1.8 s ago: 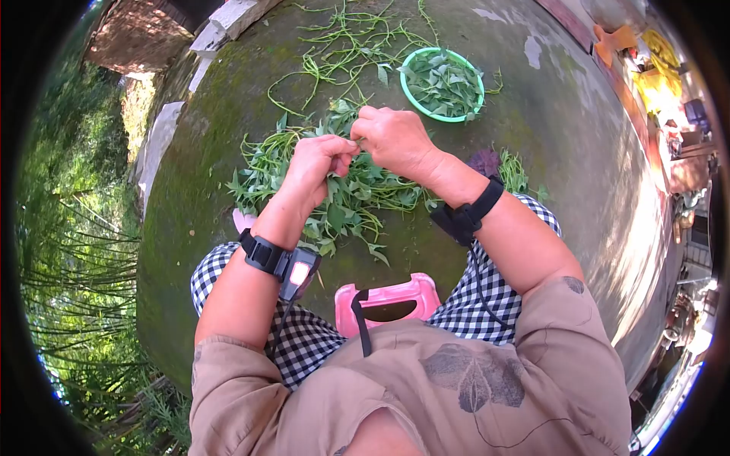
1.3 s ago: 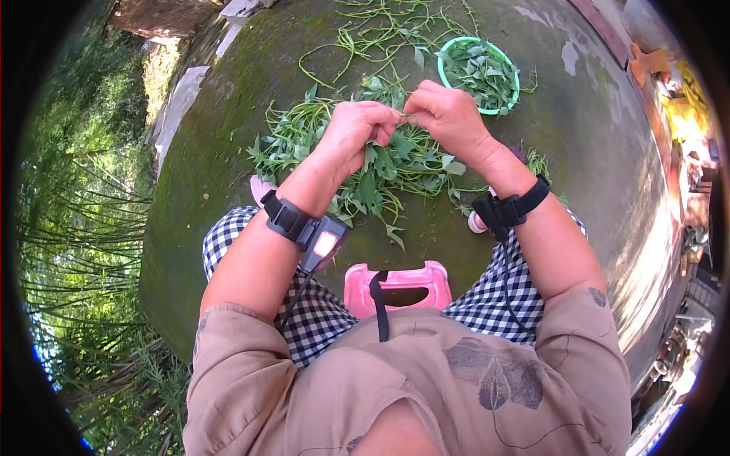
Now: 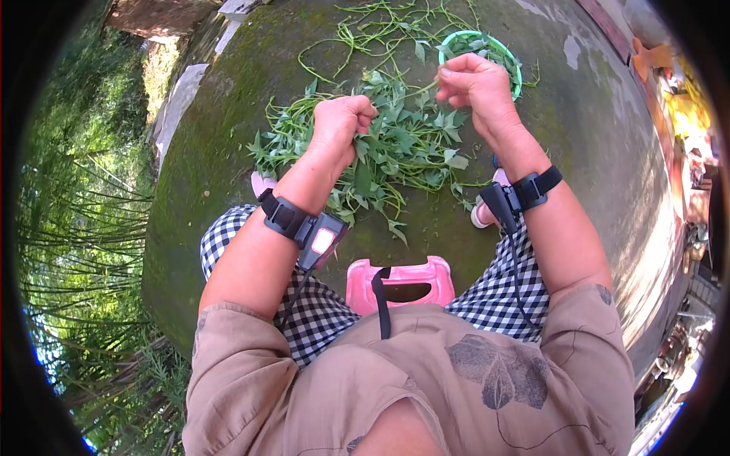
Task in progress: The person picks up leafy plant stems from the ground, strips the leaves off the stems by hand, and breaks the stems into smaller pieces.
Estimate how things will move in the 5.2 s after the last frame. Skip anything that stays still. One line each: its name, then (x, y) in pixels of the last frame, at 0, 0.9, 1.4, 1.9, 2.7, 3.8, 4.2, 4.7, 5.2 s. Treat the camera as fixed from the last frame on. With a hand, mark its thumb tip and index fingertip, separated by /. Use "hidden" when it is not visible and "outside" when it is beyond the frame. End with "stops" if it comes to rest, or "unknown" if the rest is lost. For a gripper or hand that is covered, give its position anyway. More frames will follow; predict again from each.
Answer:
short leafy green stem: (367, 123) (402, 107) (399, 117) (400, 115) (408, 113) (467, 77) (517, 85) (410, 117) (401, 120)
left hand: (374, 111)/(374, 111) (399, 102)/(404, 108) (397, 105)/(399, 111) (400, 108)/(401, 112) (406, 110)/(409, 111) (412, 165)/(413, 167) (419, 220)/(442, 192) (403, 132)/(385, 87) (418, 134)/(397, 89)
right hand: (442, 71)/(443, 71) (420, 102)/(421, 99) (412, 117)/(413, 111) (409, 114)/(410, 114) (418, 109)/(416, 108) (481, 68)/(480, 69) (529, 60)/(531, 56) (419, 117)/(424, 114) (407, 117)/(412, 114)

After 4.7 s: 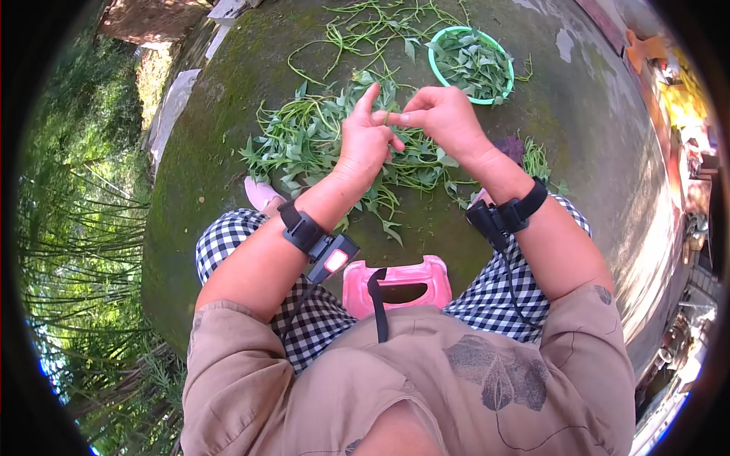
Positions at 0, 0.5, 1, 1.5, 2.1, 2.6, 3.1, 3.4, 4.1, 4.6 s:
short leafy green stem: (397, 119) (388, 122) (404, 121) (412, 136) (446, 110) hidden hidden hidden hidden hidden
long leafy vine: hidden hidden hidden hidden hidden hidden hidden hidden (307, 113) (366, 111)
left hand: (391, 134)/(372, 89) (405, 136)/(383, 90) (396, 120)/(399, 106) (397, 119)/(398, 119) (406, 200)/(410, 195) (409, 269)/(409, 266) (367, 181)/(373, 163) (316, 126)/(307, 112) (295, 120)/(295, 104) (359, 95)/(362, 98)
right hand: (405, 118)/(411, 115) (393, 119)/(398, 116) (412, 125)/(414, 118) (406, 118)/(410, 117) (454, 75)/(458, 75) (523, 54)/(530, 53) (410, 109)/(410, 106) (372, 193)/(368, 178) (338, 106)/(333, 100) (379, 110)/(379, 111)

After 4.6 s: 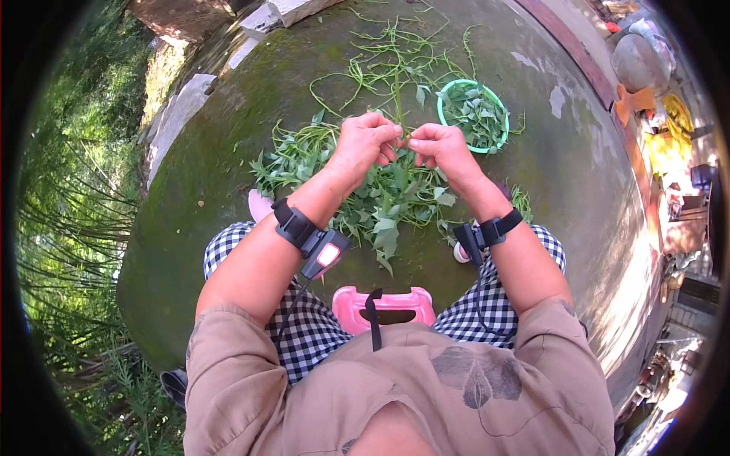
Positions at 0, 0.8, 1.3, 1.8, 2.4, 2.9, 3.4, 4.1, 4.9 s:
long leafy vine: (400, 142) (446, 165) (440, 149) (431, 155) (425, 159) (399, 157) (401, 164) (406, 160) (396, 156)
thin stalk with a single leaf: hidden hidden hidden hidden hidden (453, 142) (445, 144) (433, 157) (414, 168)
left hand: (399, 128)/(399, 131) (408, 129)/(407, 136) (435, 153)/(429, 152) (431, 162)/(427, 165) (429, 162)/(426, 164) (407, 142)/(410, 147) (429, 167)/(425, 167) (431, 163)/(427, 165) (419, 160)/(415, 163)
right hand: (410, 144)/(410, 144) (443, 143)/(438, 148) (446, 138)/(445, 138) (444, 147)/(439, 146) (450, 137)/(444, 134) (478, 118)/(471, 116) (471, 130)/(468, 126) (442, 152)/(438, 150) (512, 108)/(512, 102)

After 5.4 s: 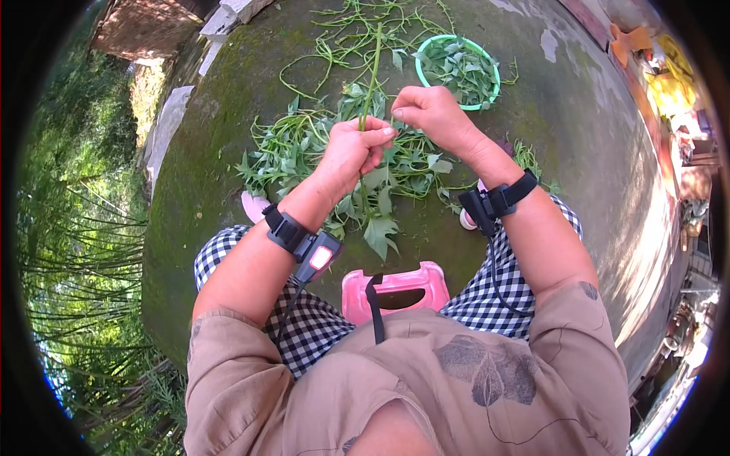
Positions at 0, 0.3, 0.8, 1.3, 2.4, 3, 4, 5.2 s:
long leafy vine: (362, 137) (356, 140) (330, 141) (306, 134) (357, 136) (398, 124) (402, 136) (422, 97)
thin stalk with a single leaf: (391, 125) (384, 131) (375, 131) (353, 114) (454, 76) hidden hidden hidden
left hand: (390, 130)/(389, 133) (385, 131)/(384, 133) (349, 114)/(351, 116) (311, 99)/(318, 99) (372, 119)/(387, 126) (370, 114)/(390, 126) (395, 134)/(397, 142) (274, 73)/(287, 68)
right hand: (399, 115)/(396, 110) (390, 122)/(393, 120) (408, 128)/(410, 126) (448, 215)/(440, 209) (451, 66)/(458, 64) (414, 56)/(411, 65) (397, 96)/(400, 107) (435, 74)/(438, 81)

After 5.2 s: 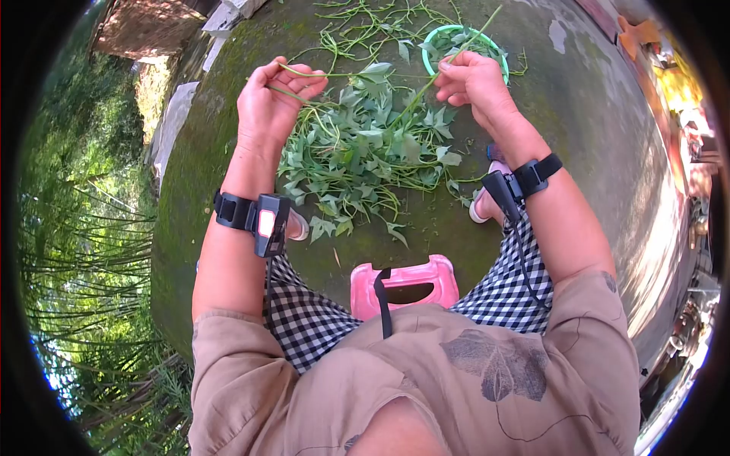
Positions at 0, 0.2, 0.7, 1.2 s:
long leafy vine: (428, 88) (440, 81) (409, 97) (394, 110)
small bunch of leaf stalks: (325, 78) (281, 100) (377, 132) (373, 139)
left hand: (273, 66)/(286, 60) (246, 52)/(260, 48) (397, 118)/(400, 117) (390, 119)/(390, 125)
right hand: (442, 63)/(445, 70) (441, 63)/(445, 69) (401, 66)/(415, 72) (390, 93)/(397, 97)

